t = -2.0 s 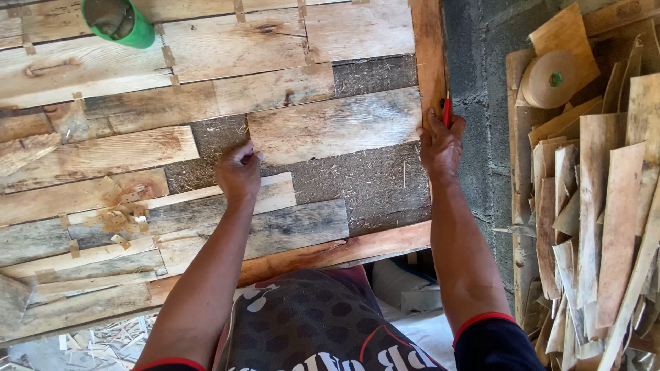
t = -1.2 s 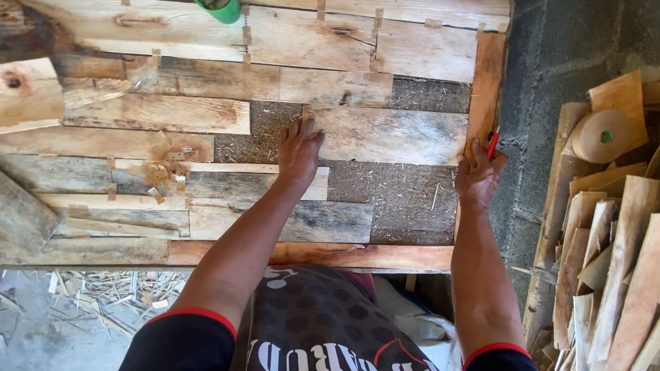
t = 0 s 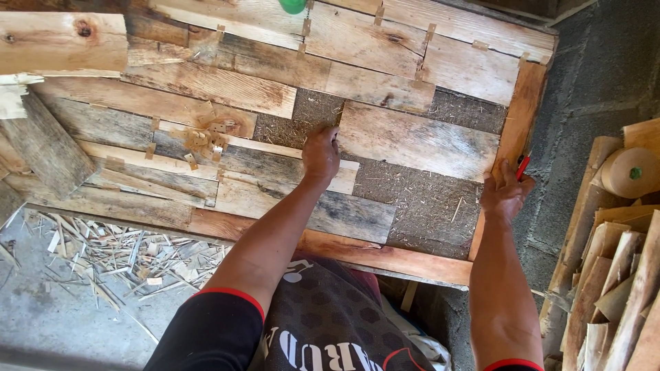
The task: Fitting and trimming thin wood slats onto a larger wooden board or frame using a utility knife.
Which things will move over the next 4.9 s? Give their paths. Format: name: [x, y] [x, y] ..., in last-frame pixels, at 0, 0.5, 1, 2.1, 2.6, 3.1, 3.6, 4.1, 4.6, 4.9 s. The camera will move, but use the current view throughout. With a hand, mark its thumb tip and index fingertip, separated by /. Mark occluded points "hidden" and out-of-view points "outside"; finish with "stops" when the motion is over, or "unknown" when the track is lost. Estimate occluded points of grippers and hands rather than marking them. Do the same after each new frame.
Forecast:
wide pale wood slat with grey stains: [418, 141] [416, 140] [400, 151] [443, 162] [435, 161] stops
red utility knife: [523, 166] [528, 165] [509, 166] [483, 202] [462, 131] [452, 109] [456, 113] [447, 156] [443, 195] [460, 184]
left hand: [335, 139]/[339, 131] [337, 139]/[337, 134] [328, 101]/[333, 95] [417, 181]/[425, 155] [417, 200]/[441, 157] [414, 201]/[440, 157] [416, 204]/[438, 155] [416, 205]/[437, 155] [419, 206]/[439, 154] [416, 177]/[446, 161]
right hand: [484, 176]/[503, 164] [503, 176]/[510, 161] [490, 183]/[482, 174] [461, 214]/[461, 213] [463, 155]/[472, 121] [446, 150]/[464, 103] [466, 143]/[466, 109] [462, 189]/[456, 155] [455, 229]/[450, 192] [462, 200]/[468, 181]

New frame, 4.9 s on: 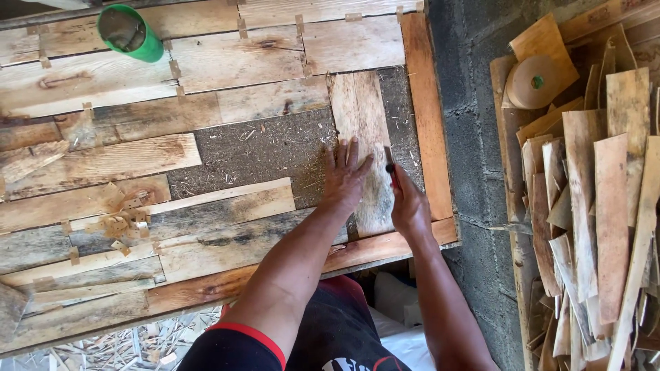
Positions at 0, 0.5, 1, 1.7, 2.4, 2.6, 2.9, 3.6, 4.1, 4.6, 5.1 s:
wide pale wood slat with grey stains: [366, 153] [361, 152] [360, 148] [365, 146] [368, 152] [367, 153] [369, 152] [370, 158] [371, 163] [374, 154] [380, 156]
red utility knife: [392, 170] [370, 93] [368, 87] [379, 142] [405, 198] [410, 189] [378, 148] [356, 96] [360, 99] [366, 135] [379, 186]
left hand: [353, 177]/[374, 151] [343, 175]/[369, 152] [340, 171]/[369, 148] [354, 183]/[373, 147] [346, 175]/[372, 150] [359, 194]/[363, 148] [362, 202]/[360, 151] [362, 202]/[359, 148] [362, 203]/[359, 151] stops
right hand: [399, 184]/[398, 164] [388, 130]/[377, 85] [385, 124]/[377, 82] [404, 167]/[386, 138] [407, 212]/[407, 187] [410, 204]/[423, 182] [387, 165]/[382, 144] [376, 118]/[362, 102] [383, 121]/[370, 91] [384, 160]/[374, 131] [392, 207]/[386, 184]

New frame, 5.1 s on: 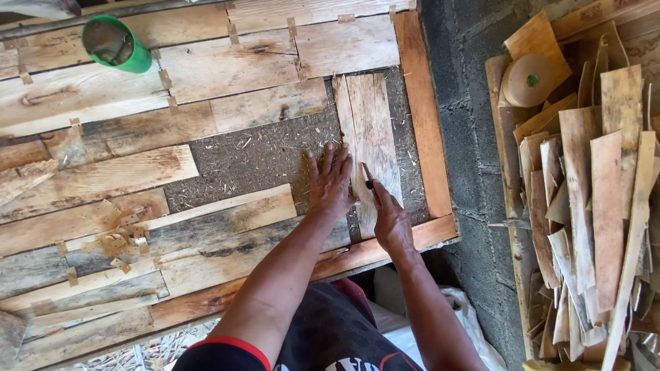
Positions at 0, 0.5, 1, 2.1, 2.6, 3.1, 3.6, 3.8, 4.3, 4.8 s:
wide pale wood slat with grey stains: [370, 155] [365, 161] [368, 167] [363, 145] [235, 211] [194, 227] [184, 206] [181, 207] [174, 197] [181, 189]
red utility knife: [370, 184] [404, 187] [399, 184] [416, 182] [381, 214] [347, 229] [338, 243] [339, 243] [337, 240] [337, 249]
left hand: [358, 206]/[349, 153] [351, 193]/[368, 172] [356, 202]/[350, 181] [343, 171]/[340, 169] [239, 180]/[233, 181] [222, 175]/[205, 177] [212, 155]/[192, 162] [204, 153]/[185, 162] [186, 148]/[169, 157] [191, 144]/[169, 152]
right hand: [385, 205]/[377, 183] [392, 203]/[406, 197] [393, 199]/[405, 191] [393, 194]/[395, 191] [370, 226]/[368, 222] [340, 244]/[339, 238] [332, 257]/[333, 250] [332, 257]/[333, 250] [330, 254]/[331, 247] [330, 262]/[334, 254]

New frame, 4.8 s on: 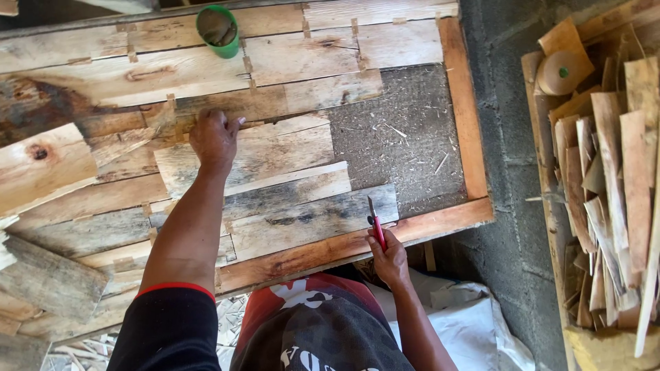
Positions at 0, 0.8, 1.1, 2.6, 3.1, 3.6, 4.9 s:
wide pale wood slat with grey stains: [247, 155] [285, 160] [287, 162] [286, 161] [286, 161] [286, 161] [257, 147]
red utility knife: [375, 226] [502, 239] [658, 234] outside outside [496, 151] [406, 196]
narrow reddish-brown wood strip: [639, 198] [639, 198] [639, 198] outside outside [494, 146] [387, 156]
left hand: [245, 122]/[225, 128] [319, 174]/[310, 145] [318, 177]/[306, 147] [324, 213]/[312, 189] [330, 211]/[318, 187] [382, 205]/[380, 194] [185, 163]/[158, 164]
right hand: [370, 237]/[372, 231] [492, 234]/[495, 242] [653, 249]/[654, 244] outside outside [498, 174]/[460, 164] [391, 209]/[391, 202]

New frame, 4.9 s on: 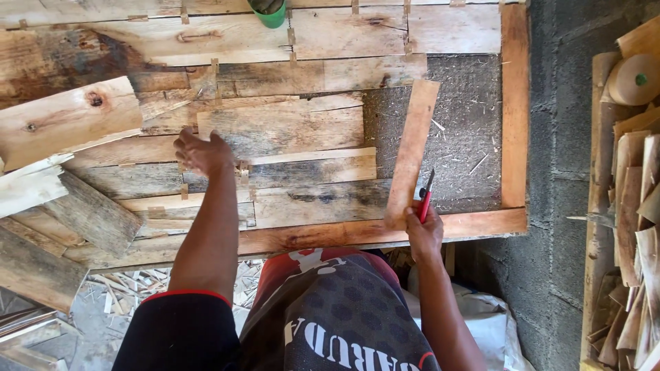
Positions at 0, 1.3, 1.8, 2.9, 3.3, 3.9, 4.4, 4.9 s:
red utility knife: [425, 199] [412, 210] [377, 180] [355, 183] stops
narrow reddish-brown wood strip: [411, 155] [388, 171] [353, 141] stops
left hand: [211, 132]/[187, 129] [201, 137]/[189, 133] [316, 130]/[334, 115] [319, 133]/[344, 116] [319, 133]/[344, 117] [317, 132]/[344, 117] [318, 132]/[344, 117] [339, 139]/[342, 116]
right hand: [406, 210]/[408, 203] [406, 218]/[410, 215] [368, 189]/[370, 182] [343, 205]/[370, 176] stops

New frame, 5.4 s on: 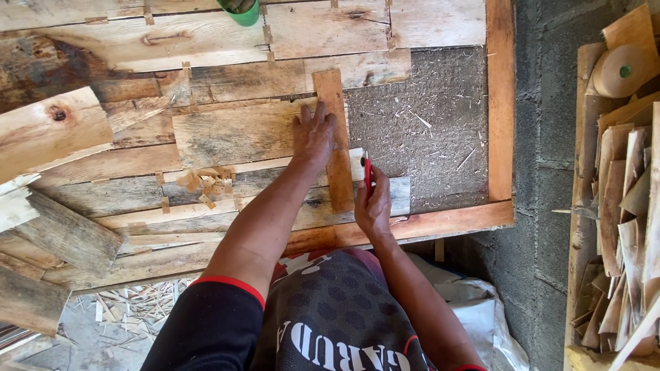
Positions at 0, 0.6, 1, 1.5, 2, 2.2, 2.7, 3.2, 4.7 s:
red utility knife: [367, 172] [344, 121] [343, 118] [345, 138] [349, 162] [350, 167] [349, 125] [343, 116] [357, 142]
left hand: [322, 136]/[326, 117] [337, 134]/[337, 102] [325, 139]/[337, 101] [322, 142]/[333, 104] [332, 144]/[333, 103] [328, 142]/[333, 103] [328, 144]/[334, 104] [329, 138]/[334, 103] [328, 143]/[334, 108]
right hand: [362, 181]/[373, 167] [354, 138]/[350, 114] [355, 138]/[349, 112] [358, 155]/[352, 135] [360, 178]/[357, 157] [361, 183]/[358, 163] [360, 140]/[355, 121] [354, 128]/[348, 111] [367, 154]/[360, 140]

